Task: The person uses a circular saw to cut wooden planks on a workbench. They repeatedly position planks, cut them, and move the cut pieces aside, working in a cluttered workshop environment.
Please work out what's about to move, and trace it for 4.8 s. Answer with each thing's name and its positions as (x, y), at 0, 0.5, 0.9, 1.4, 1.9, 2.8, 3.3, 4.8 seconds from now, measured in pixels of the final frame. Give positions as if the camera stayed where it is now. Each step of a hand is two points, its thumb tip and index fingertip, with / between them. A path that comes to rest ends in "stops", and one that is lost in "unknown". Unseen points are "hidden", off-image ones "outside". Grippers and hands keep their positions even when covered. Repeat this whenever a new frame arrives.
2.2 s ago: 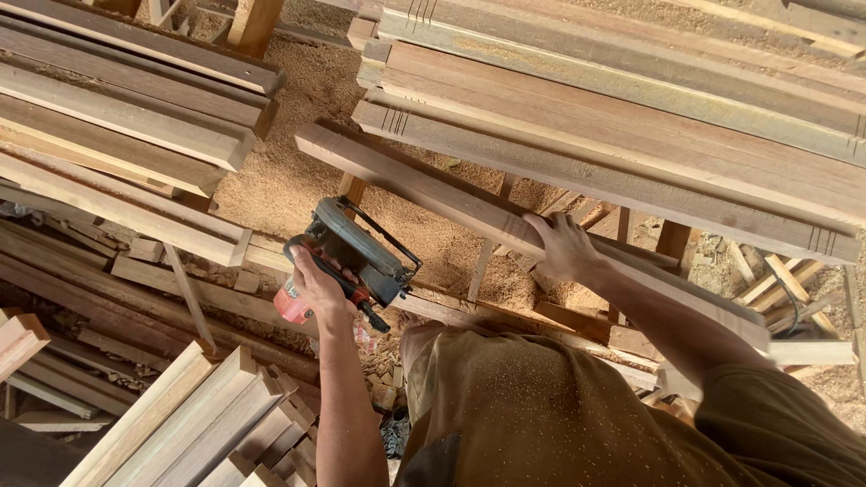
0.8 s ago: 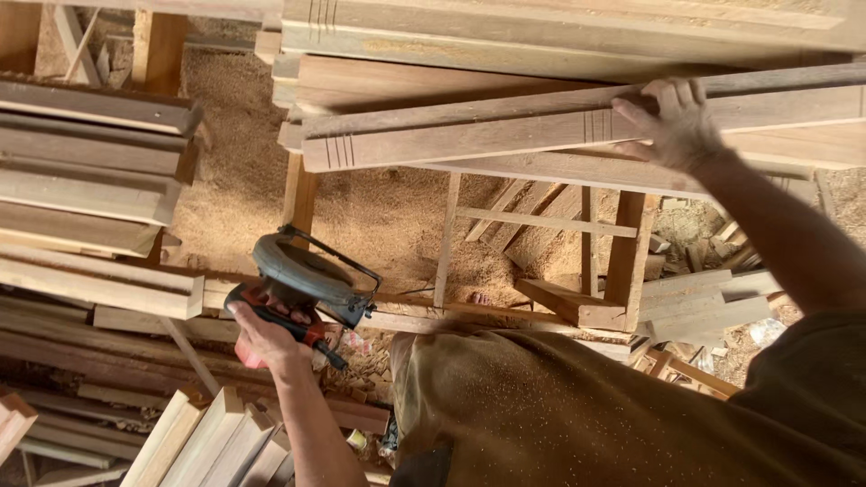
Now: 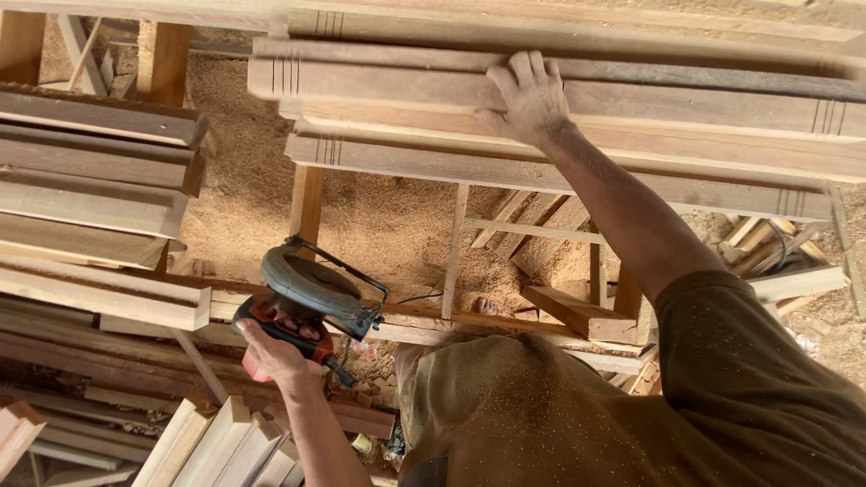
red and grey circular saw: (309, 307) (308, 308) (305, 305) (298, 307) (294, 305) (248, 379) (181, 459) (237, 452)
long wooden plank with saw grooves: (563, 91) (575, 96) (554, 81) (573, 60) stops
long rebated wooden plank: (97, 291) (97, 291) (97, 291) (97, 291) (97, 291) (97, 291) (16, 316) (257, 306)
left hand: (237, 321)/(274, 306) (238, 323)/(268, 300) (238, 314)/(266, 312) (237, 304)/(273, 295) (235, 295)/(270, 290) (206, 382)/(238, 369) outside/(169, 461) outside/(202, 458)
right hand: (475, 116)/(495, 74) (495, 118)/(511, 76) (509, 106)/(525, 66) (503, 158)/(515, 123) (483, 269)/(483, 254) (359, 210)/(363, 188) (194, 311)/(164, 249) (420, 312)/(395, 251)

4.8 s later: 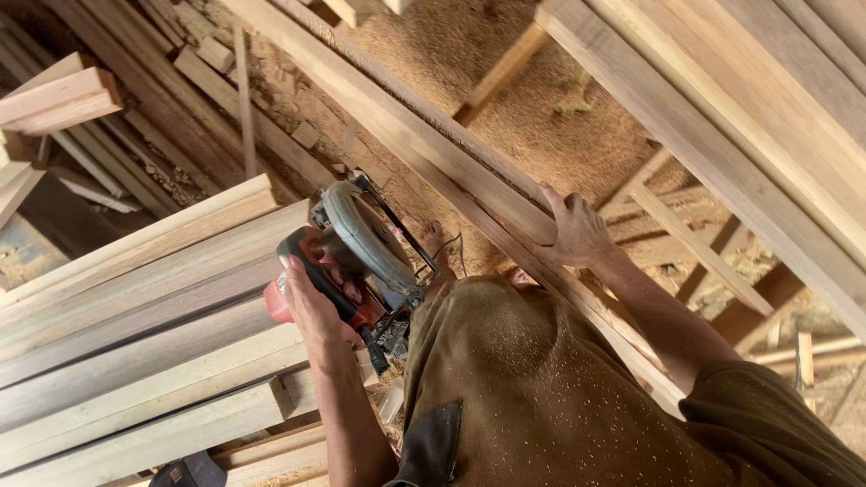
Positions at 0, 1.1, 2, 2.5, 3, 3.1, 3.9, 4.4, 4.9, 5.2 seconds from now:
red and grey circular saw: (352, 261) (502, 274) (529, 273) (532, 264) (530, 262) (531, 262) (533, 257) (535, 254) (538, 250) (545, 251)
long rebated wooden plank: (433, 146) (585, 221) (562, 237) (578, 245) (586, 244) (589, 244) stops
left hand: (282, 258)/(319, 246) (454, 258)/(466, 245) (512, 238)/(517, 248) (507, 229)/(517, 242) (513, 232)/(518, 235) (515, 231)/(519, 236) (515, 227)/(513, 239) (517, 223)/(519, 228) (519, 220)/(518, 231) (527, 219)/(525, 233)
right hand: (529, 250)/(544, 183) (604, 270)/(637, 239) (545, 248)/(575, 229) (545, 244)/(571, 227) (544, 245)/(570, 226) (544, 246)/(570, 227) (545, 248)/(572, 230) stops

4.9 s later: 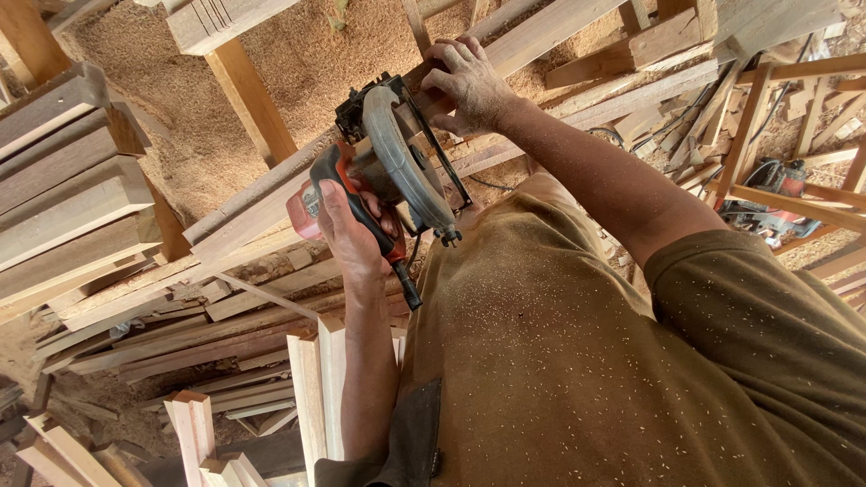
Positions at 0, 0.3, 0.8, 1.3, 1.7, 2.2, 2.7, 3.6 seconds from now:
red and grey circular saw: (379, 169) (377, 166) (373, 159) (366, 150) (359, 137) (345, 113) (379, 184) (334, 120)
left hand: (321, 187)/(356, 177) (318, 183)/(355, 175) (314, 173)/(352, 166) (305, 163)/(344, 164) (292, 146)/(333, 152) (269, 120)/(313, 126) (317, 198)/(350, 175) (257, 116)/(302, 124)

